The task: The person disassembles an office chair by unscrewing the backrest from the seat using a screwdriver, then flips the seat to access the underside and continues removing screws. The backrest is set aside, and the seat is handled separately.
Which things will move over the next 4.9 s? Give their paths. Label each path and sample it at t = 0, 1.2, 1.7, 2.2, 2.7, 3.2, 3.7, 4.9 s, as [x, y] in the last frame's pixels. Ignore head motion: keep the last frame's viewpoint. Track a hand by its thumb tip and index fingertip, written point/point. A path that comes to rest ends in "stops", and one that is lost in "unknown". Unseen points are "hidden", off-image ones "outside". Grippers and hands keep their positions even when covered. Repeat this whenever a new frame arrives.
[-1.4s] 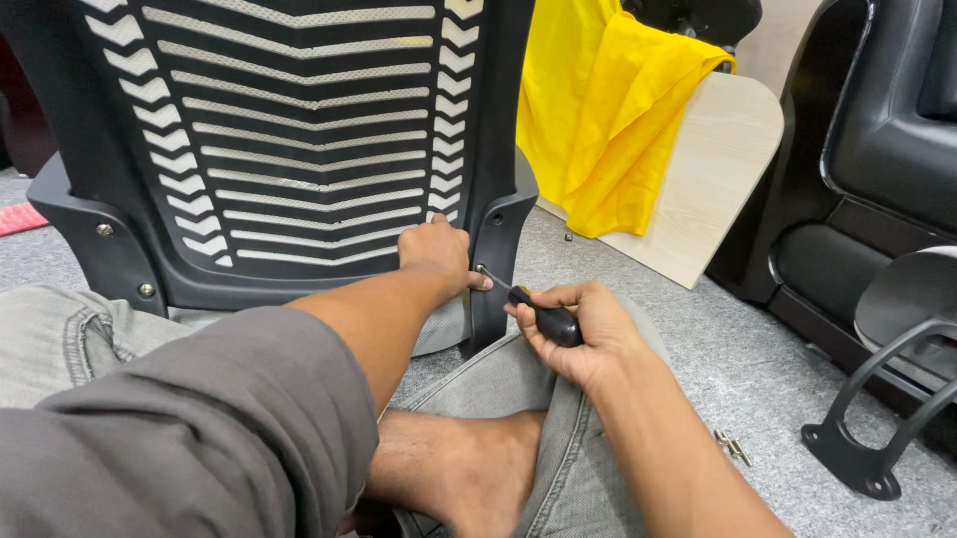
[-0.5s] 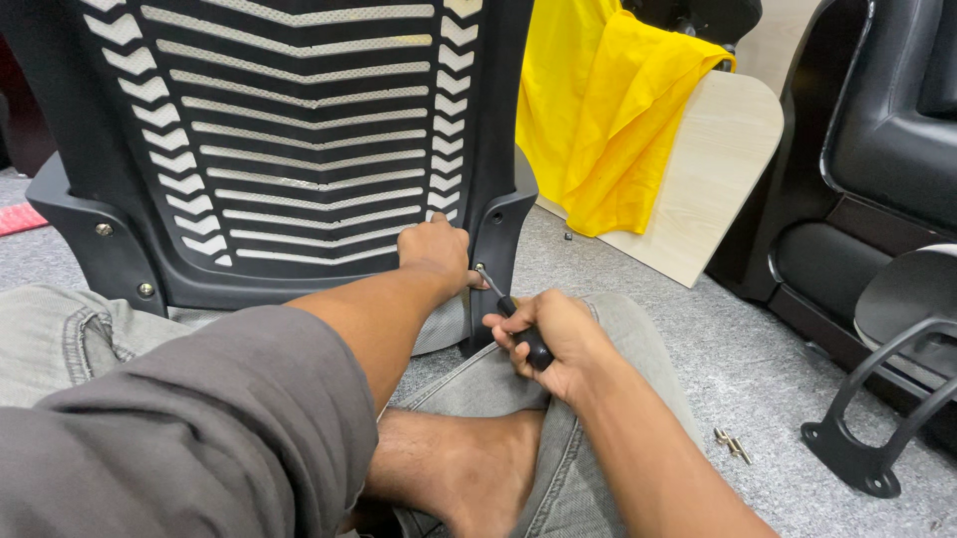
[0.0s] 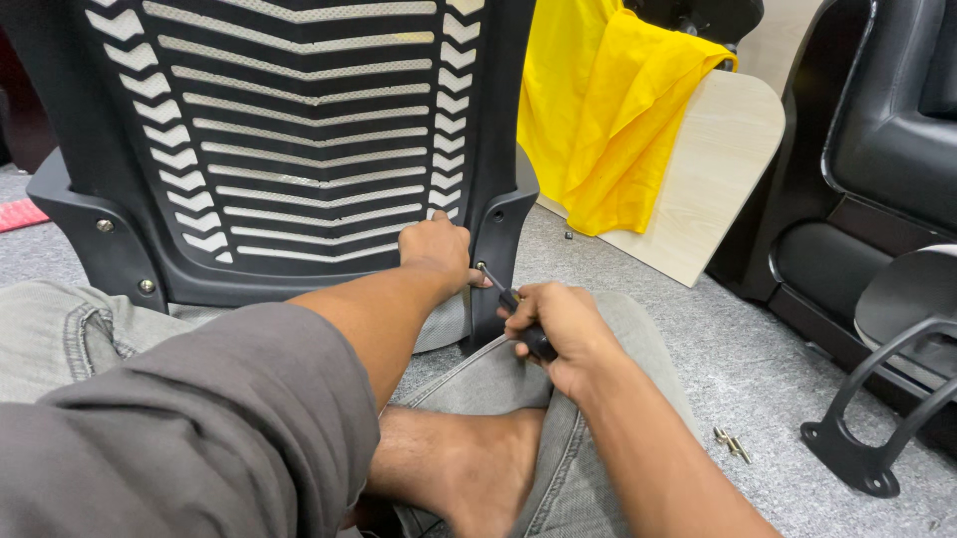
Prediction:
right hand: [516, 314]/[509, 292] [501, 331]/[499, 305] [513, 310]/[508, 309] [501, 337]/[521, 319] [522, 336]/[518, 312] [520, 306]/[509, 307] [515, 321]/[520, 319] [521, 298]/[511, 291]

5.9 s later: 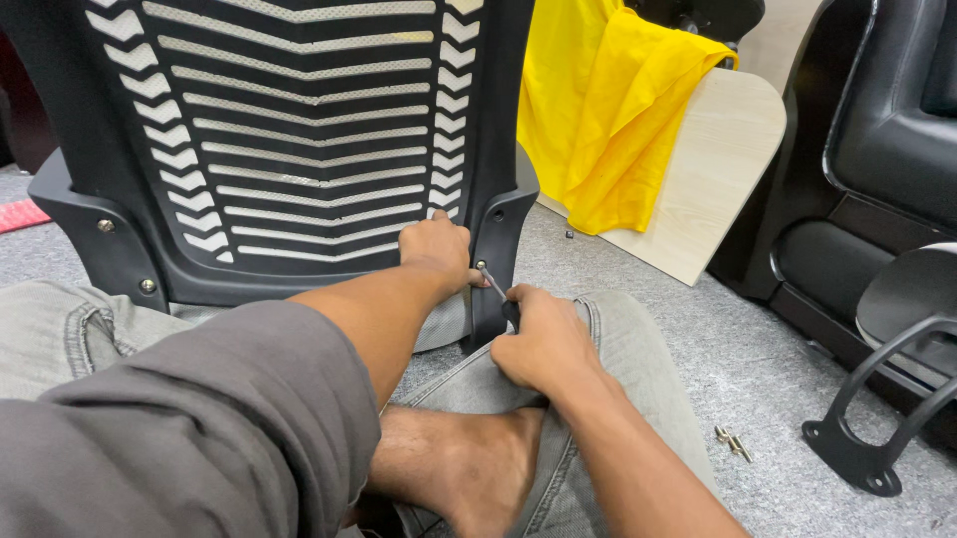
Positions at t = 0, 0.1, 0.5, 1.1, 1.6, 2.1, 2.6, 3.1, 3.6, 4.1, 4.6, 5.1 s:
black-handled screwdriver: [511, 311] [510, 309] [513, 303] [512, 316] [504, 305] [508, 310] [516, 304] [510, 301] [514, 303] [513, 303] [516, 277] [521, 281]
right hand: [517, 342]/[517, 293] [514, 345]/[517, 299] [524, 325]/[520, 297] [514, 317]/[507, 326] [507, 327]/[513, 303] [508, 334]/[515, 309] [511, 309]/[511, 316] [517, 342]/[513, 298] [525, 330]/[516, 295] [522, 328]/[515, 295] [519, 289]/[515, 253] [518, 295]/[530, 258]

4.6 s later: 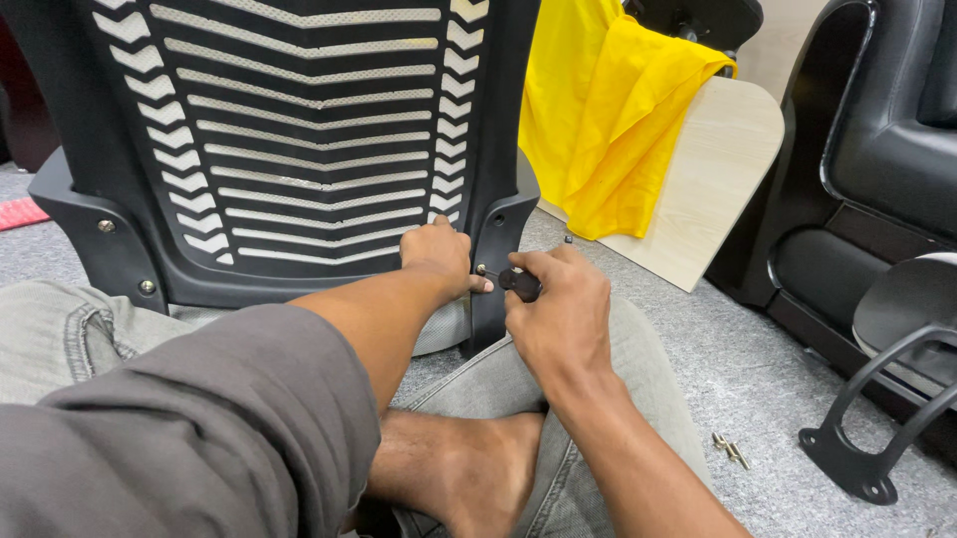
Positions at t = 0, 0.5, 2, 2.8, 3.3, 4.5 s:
black-handled screwdriver: [516, 281] [521, 284] [513, 298] [514, 303] [515, 295] [515, 295]
right hand: [519, 293]/[516, 256] [517, 299]/[530, 262] [502, 302]/[522, 286] [521, 320]/[506, 300] [507, 310]/[512, 284] [507, 305]/[515, 284]

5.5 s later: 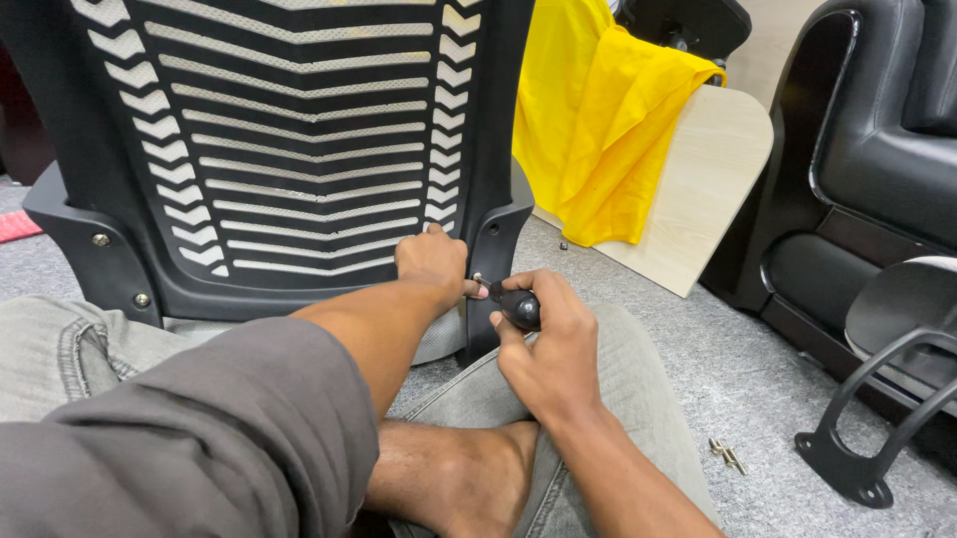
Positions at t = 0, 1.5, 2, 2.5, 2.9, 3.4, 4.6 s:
right hand: [500, 319]/[513, 290] [512, 327]/[505, 297] [525, 334]/[503, 301] [508, 325]/[503, 291] [517, 312]/[513, 283] [524, 320]/[502, 279] [513, 300]/[518, 252]

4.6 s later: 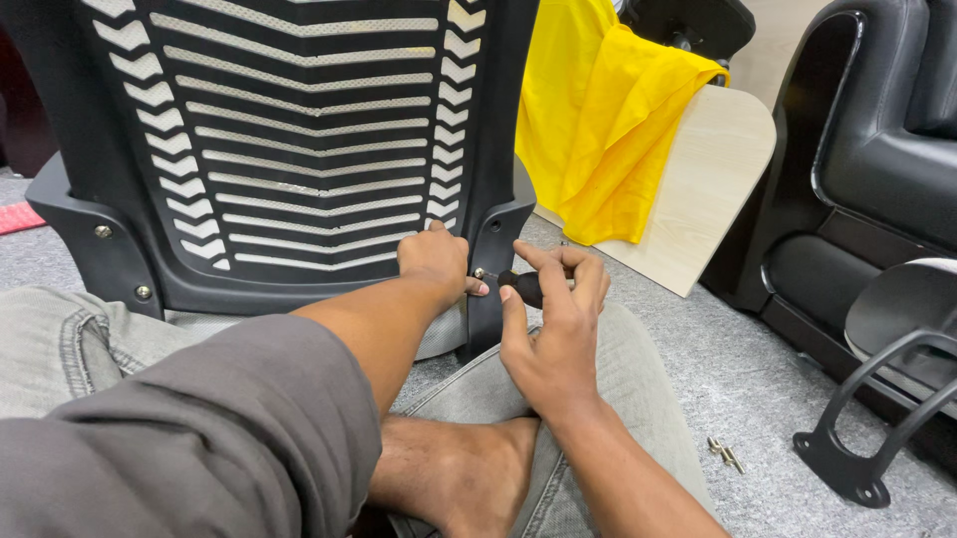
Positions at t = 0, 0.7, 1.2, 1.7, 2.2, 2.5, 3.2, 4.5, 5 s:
black-handled screwdriver: [519, 284] [513, 289] [506, 294] [508, 294] [502, 295] [506, 287] [504, 294] [531, 280] [587, 260]
right hand: [513, 297]/[519, 248] [498, 300]/[510, 258] [488, 298]/[509, 267] [488, 297]/[523, 254] [488, 303]/[490, 278] [504, 305]/[506, 259] [484, 297]/[486, 265] [540, 278]/[551, 260] [627, 270]/[629, 300]

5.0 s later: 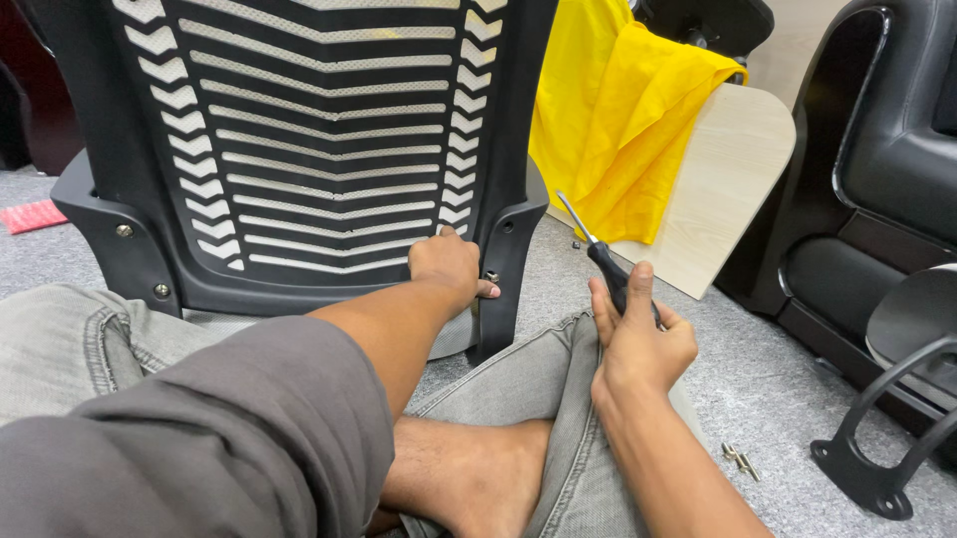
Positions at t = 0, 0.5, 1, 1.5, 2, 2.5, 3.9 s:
black-handled screwdriver: [604, 262] [622, 274] [688, 320] [756, 372] [805, 458] [782, 468] [761, 431]
right hand: [643, 272]/[645, 302] [664, 288]/[650, 298] [700, 304]/[687, 312] [754, 372]/[761, 382] [811, 491]/[826, 480] [787, 484]/[809, 470] [490, 288]/[498, 278]

